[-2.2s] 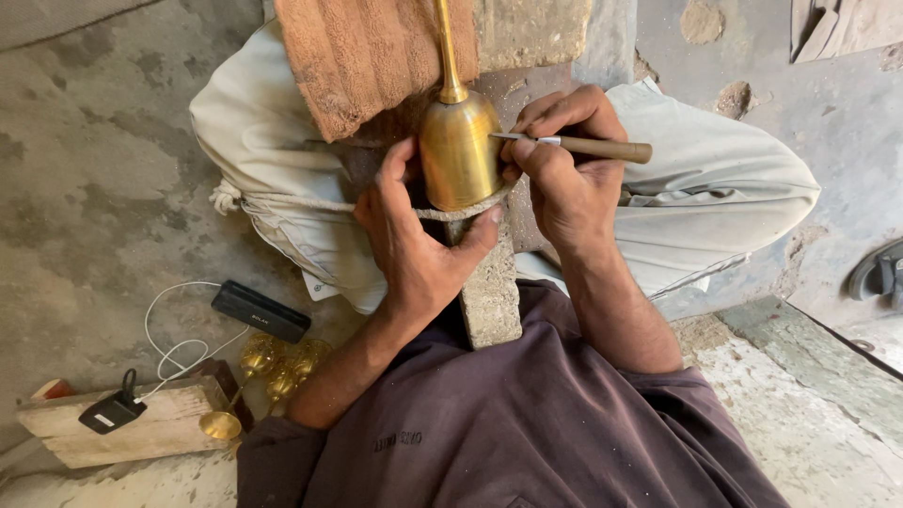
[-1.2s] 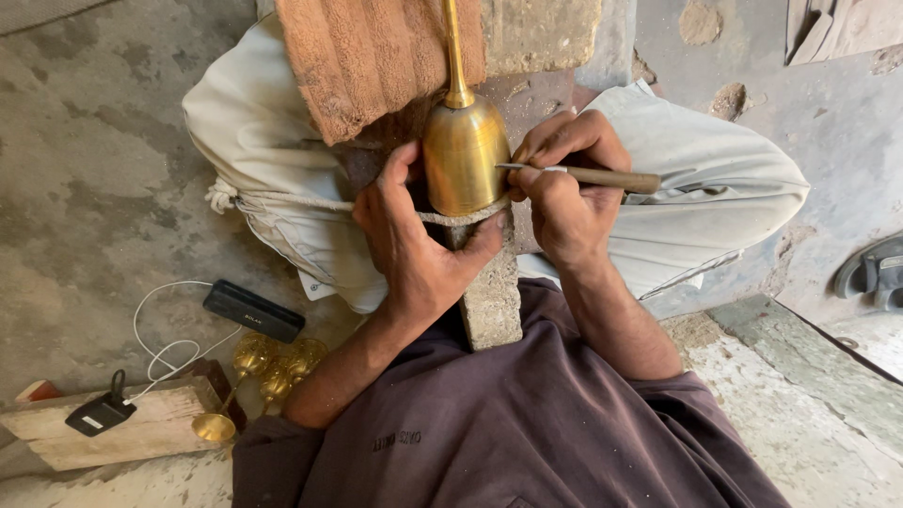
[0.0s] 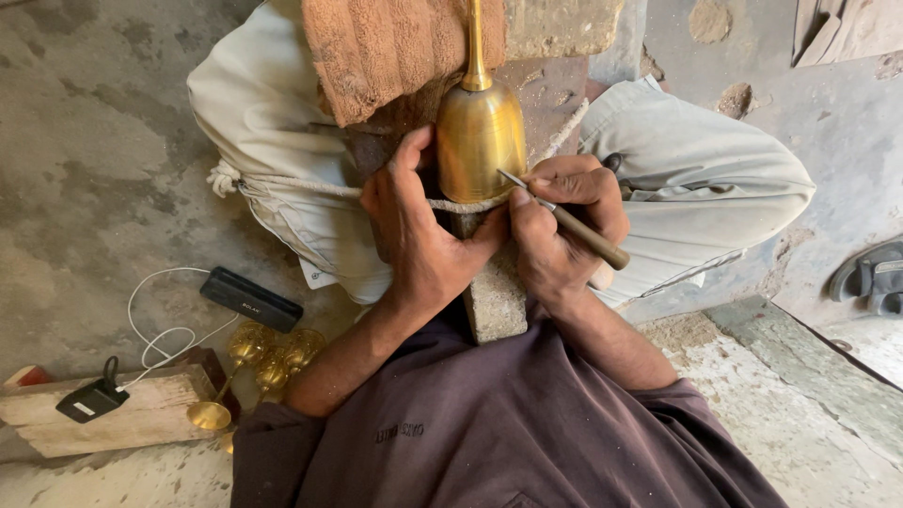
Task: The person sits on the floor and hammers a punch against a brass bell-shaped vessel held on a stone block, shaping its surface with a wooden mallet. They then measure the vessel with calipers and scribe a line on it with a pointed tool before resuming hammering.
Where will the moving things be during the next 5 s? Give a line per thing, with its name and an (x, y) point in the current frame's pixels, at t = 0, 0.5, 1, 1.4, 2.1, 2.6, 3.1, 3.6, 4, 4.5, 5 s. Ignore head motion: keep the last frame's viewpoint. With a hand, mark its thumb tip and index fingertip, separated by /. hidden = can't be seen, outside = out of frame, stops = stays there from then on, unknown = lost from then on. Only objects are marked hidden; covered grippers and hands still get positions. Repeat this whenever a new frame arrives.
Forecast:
pointed metal punch: (569, 222) (550, 235) (531, 245) (593, 198) (630, 155) (561, 158) (559, 160) (560, 165) (558, 150) (557, 157) (557, 161)
left hand: (507, 205)/(429, 132) (508, 205)/(425, 131) (496, 206)/(423, 133) (485, 208)/(416, 129) (490, 216)/(450, 182) (489, 222)/(465, 181) stops
right hand: (527, 195)/(548, 191) (510, 203)/(528, 199) (489, 213)/(507, 208) (543, 155)/(564, 141) (613, 97)/(587, 79) (529, 157)/(532, 134) (548, 157)/(536, 141) (540, 161)/(525, 151) (531, 160)/(522, 141) (535, 145)/(537, 139) (526, 152)/(529, 146)

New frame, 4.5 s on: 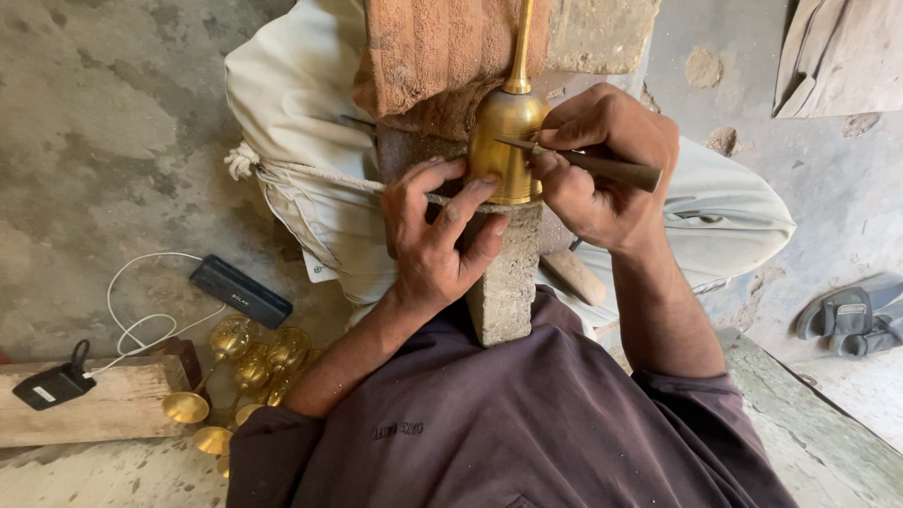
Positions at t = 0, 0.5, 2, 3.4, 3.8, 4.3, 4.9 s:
pointed metal punch: (581, 161) (582, 164) (618, 134) (574, 263) (475, 144) (564, 37) (596, 3)
wooden mallet stick: (574, 277) (574, 277) (574, 277) (574, 277) (574, 277) (565, 267) (787, 66)
brass bell-shaped vessel with long stem: (508, 143) (507, 143) (508, 143) (533, 159) stops
left hand: (504, 222)/(489, 180) (504, 222)/(487, 179) (494, 222)/(474, 175) (583, 287)/(569, 245) (514, 171)/(470, 141) (599, 93)/(569, 22) (596, 48)/outside
right hand: (561, 148)/(563, 142) (553, 153)/(557, 148) (592, 147)/(589, 147) (571, 252)/(583, 235) (591, 215)/(602, 200) (536, 247)/(553, 218) (737, 159)/(785, 109)

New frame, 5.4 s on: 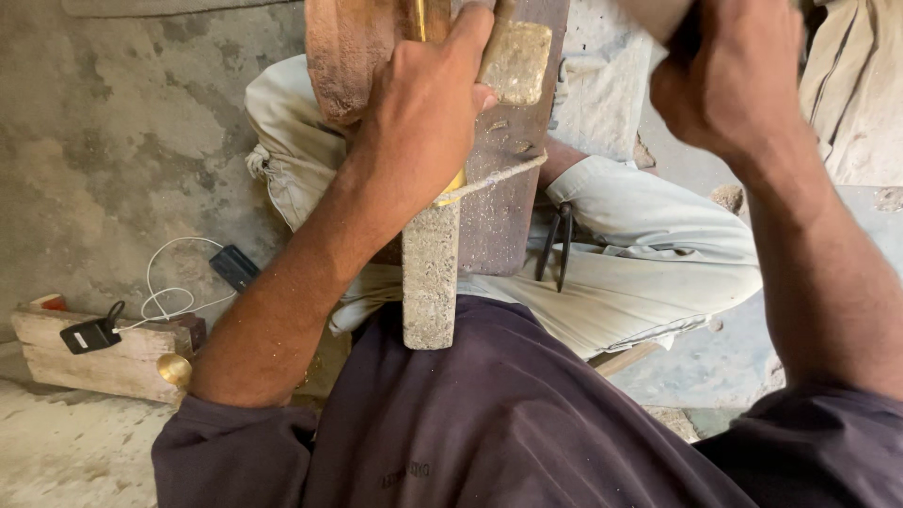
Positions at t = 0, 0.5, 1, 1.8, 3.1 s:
pointed metal punch: (494, 42) (502, 42) (520, 54) (534, 80) (547, 142)
wooden mallet stick: (666, 20) (663, 37) (661, 62) (679, 106) (666, 185)
left hand: (497, 89)/(484, 23) (499, 95)/(483, 56) (498, 96)/(492, 65) (506, 111)/(506, 82) (513, 151)/(527, 128)
right hand: (707, 58)/(701, 31) (666, 87)/(666, 20) (694, 98)/(693, 49) (662, 158)/(677, 107) (594, 252)/(626, 217)

